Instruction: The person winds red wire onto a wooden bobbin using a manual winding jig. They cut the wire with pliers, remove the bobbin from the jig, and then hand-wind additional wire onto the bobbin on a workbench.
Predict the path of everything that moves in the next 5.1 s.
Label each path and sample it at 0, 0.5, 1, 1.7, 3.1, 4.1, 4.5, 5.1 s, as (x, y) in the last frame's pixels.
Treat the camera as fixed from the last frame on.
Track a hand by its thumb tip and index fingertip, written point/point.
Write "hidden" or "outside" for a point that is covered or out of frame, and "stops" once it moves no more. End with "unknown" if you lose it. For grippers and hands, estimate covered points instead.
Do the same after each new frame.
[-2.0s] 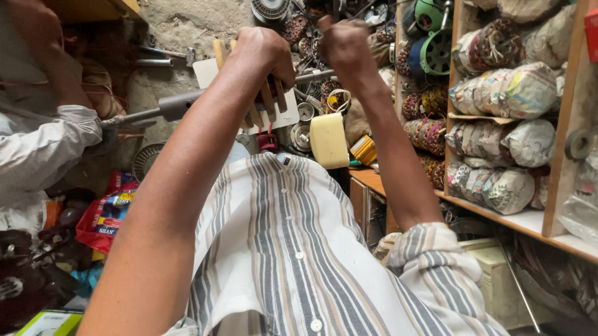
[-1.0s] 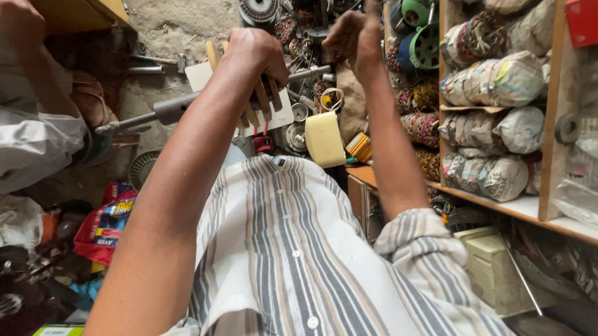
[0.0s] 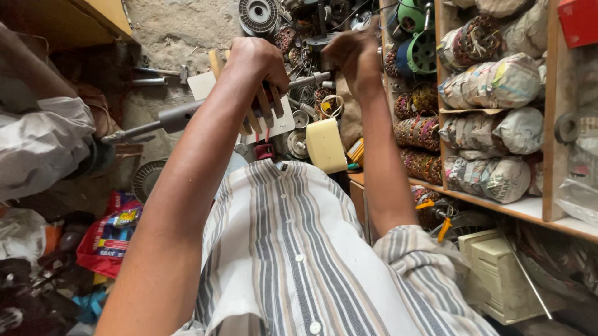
small metal nut: hidden hidden (325, 71) (328, 70) (333, 69) (343, 65) hidden hidden
right hand: (378, 17)/(338, 49) (350, 24)/(333, 57) (326, 67)/(319, 80) (330, 65)/(322, 72) (332, 63)/(328, 65) (334, 74)/(331, 61) (288, 93)/(285, 69) (301, 98)/(302, 93)

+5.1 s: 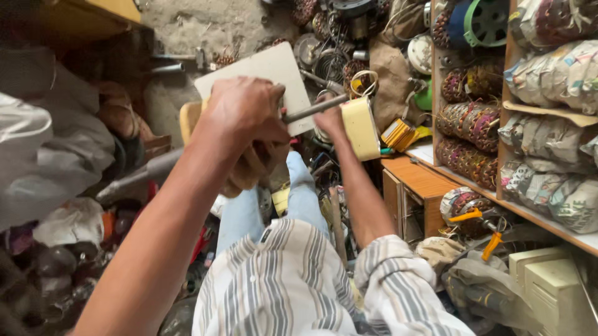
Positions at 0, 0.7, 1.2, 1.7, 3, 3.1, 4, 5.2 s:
stepped wooden bobbin: (235, 145) (235, 143) (237, 144) (238, 132) (378, 88) (402, 93) (138, 135) (115, 146)
oval wooden end plate: hidden hidden hidden (270, 124) (414, 80) (437, 85) (170, 119) (165, 140)
small metal nut: hidden (295, 110) hidden hidden (201, 23) stops
left hand: (283, 130)/(273, 100) (280, 131)/(274, 100) (279, 134)/(264, 108) (267, 90)/(254, 84) (338, 76)/(420, 45) (362, 72)/(449, 36) (107, 107)/(94, 19) (91, 121)/(126, 80)
right hand: (316, 105)/(317, 98) (293, 115)/(297, 105) (275, 169)/(302, 133) (223, 158)/(275, 137) (363, 89)/(416, 71) (390, 87)/(443, 74) (172, 148)/(204, 139) (203, 154)/(197, 123)

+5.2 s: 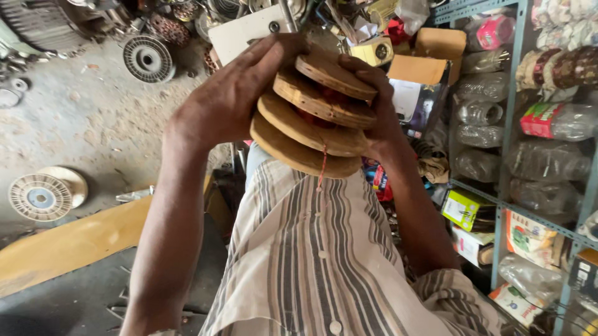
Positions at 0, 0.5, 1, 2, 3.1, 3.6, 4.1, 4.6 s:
stepped wooden bobbin: (313, 112) (302, 114) (244, 124) outside (19, 84) (4, 87) outside (15, 93)
oval wooden end plate: (335, 75) (323, 74) (239, 79) outside (19, 80) (2, 80) outside outside
left hand: (291, 108)/(296, 34) (280, 117)/(290, 40) (230, 134)/(199, 68) outside (31, 116)/(0, 99) (12, 109)/outside (8, 133)/outside (48, 45)/(69, 52)
right hand: (363, 65)/(338, 55) (346, 95)/(344, 66) (273, 131)/(266, 76) outside (49, 59)/(36, 66) (26, 41)/(24, 66) outside outside/(22, 121)

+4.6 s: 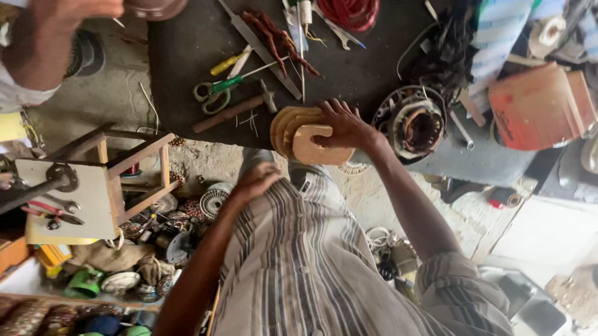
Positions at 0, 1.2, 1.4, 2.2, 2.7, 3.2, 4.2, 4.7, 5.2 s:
stepped wooden bobbin: (308, 134) (317, 144) (318, 146) (310, 141) (309, 131) (311, 135) stops
oval wooden end plate: (322, 144) (317, 171) (314, 166) (310, 147) (312, 138) (316, 141) (363, 69) (359, 80) (359, 80)
left hand: (279, 175)/(278, 166) (306, 168)/(280, 133) (320, 154)/(316, 108) (324, 142)/(332, 108) (303, 80)/(305, 76) (295, 119)/(297, 113) (308, 101)/(305, 89) (271, 126)/(275, 119) (271, 138)/(274, 132)
right hand: (314, 140)/(319, 102) (333, 173)/(338, 132) (324, 176)/(324, 158) (312, 161)/(306, 152) (315, 155)/(302, 150) (302, 168)/(322, 128) (368, 85)/(371, 75) (376, 126)/(403, 115) (400, 132)/(414, 128)

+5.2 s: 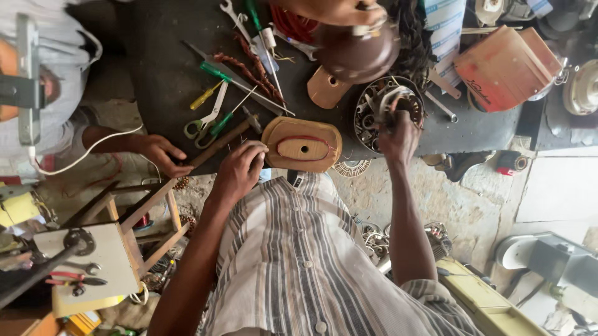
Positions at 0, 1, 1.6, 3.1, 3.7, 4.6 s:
oval wooden end plate: (326, 89) (326, 89) (326, 89) (310, 75) (312, 81) (312, 81)
motor stator with copper windings: (401, 106) (201, 76) (180, 45) stops
coil of red cable: (294, 22) (294, 22) (294, 22) (294, 22) (294, 22) (295, 2)
left hand: (261, 155)/(264, 149) (219, 196)/(219, 188) (226, 184)/(229, 178) (237, 170)/(239, 166) (245, 161)/(248, 153) (227, 169)/(227, 161)
right hand: (381, 122)/(393, 115) (186, 83)/(193, 67) (236, 100)/(241, 80) (299, 97)/(302, 71) (307, 68)/(315, 32) (294, 40)/outside

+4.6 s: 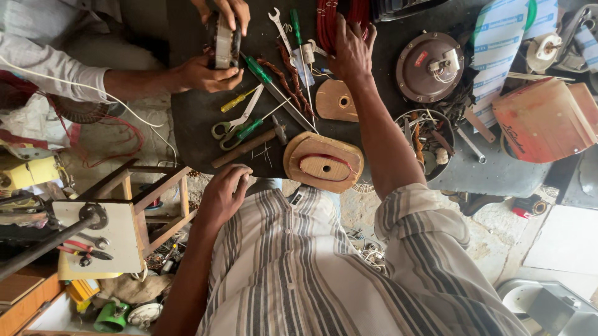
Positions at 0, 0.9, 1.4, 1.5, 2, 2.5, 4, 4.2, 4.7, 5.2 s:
coil of red cable: (340, 21) (339, 8) (338, 41) (338, 41) (338, 41) hidden hidden hidden hidden hidden
left hand: (246, 179)/(248, 170) (243, 192)/(243, 183) (263, 177)/(266, 170) (268, 174)/(271, 168) (303, 175)/(317, 148) (318, 172)/(321, 151) (320, 169)/(335, 157) (319, 169)/(333, 158) (322, 171)/(334, 157) (324, 170)/(335, 156)
right hand: (332, 57)/(341, 13) (332, 44)/outside (338, 125)/(338, 113) (328, 154)/(331, 140) (325, 170)/(330, 157) (324, 177)/(334, 160) (342, 176)/(354, 174) (336, 177)/(358, 173) (335, 176)/(360, 171) (337, 175)/(363, 169)

